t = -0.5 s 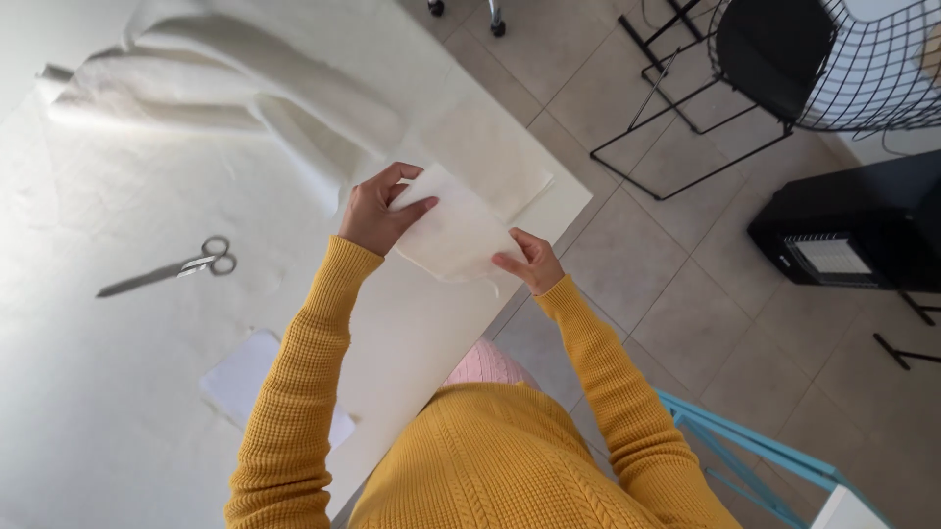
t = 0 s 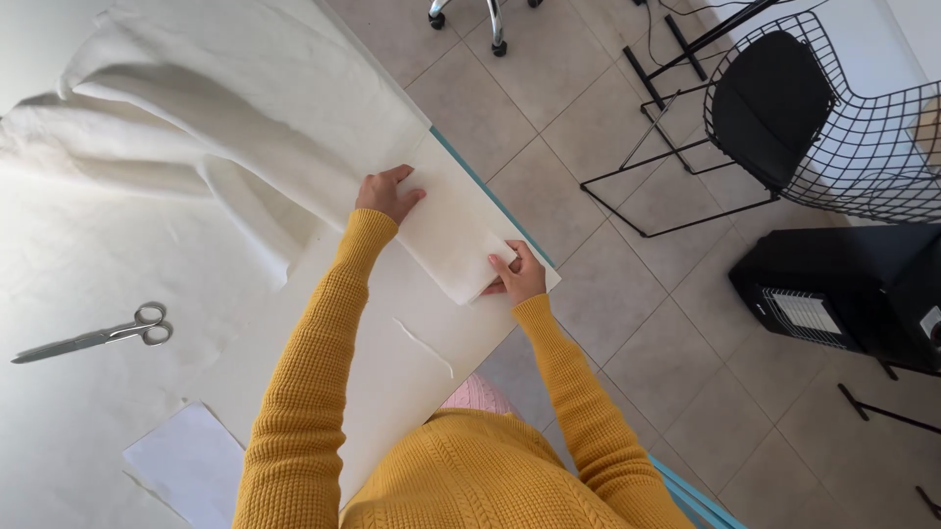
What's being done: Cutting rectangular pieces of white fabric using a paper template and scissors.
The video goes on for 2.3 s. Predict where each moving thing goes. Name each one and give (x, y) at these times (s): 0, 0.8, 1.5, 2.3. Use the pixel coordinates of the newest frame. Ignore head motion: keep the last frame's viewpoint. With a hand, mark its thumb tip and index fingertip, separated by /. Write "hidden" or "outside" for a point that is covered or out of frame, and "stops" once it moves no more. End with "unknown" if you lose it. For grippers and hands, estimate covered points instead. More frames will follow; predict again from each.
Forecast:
small rectangular white fabric piece: (456, 235) (415, 279) (419, 285) hidden
metal scissors: (103, 336) (103, 336) (131, 387) (148, 356)
large white fabric sheet: (110, 220) (110, 220) (110, 220) (206, 408)
left hand: (422, 195)/(412, 172) (295, 454)/(273, 440) outside outside
right hand: (490, 258)/(495, 249) (377, 291)/(365, 257) (195, 335)/(181, 316) (221, 313)/(146, 311)

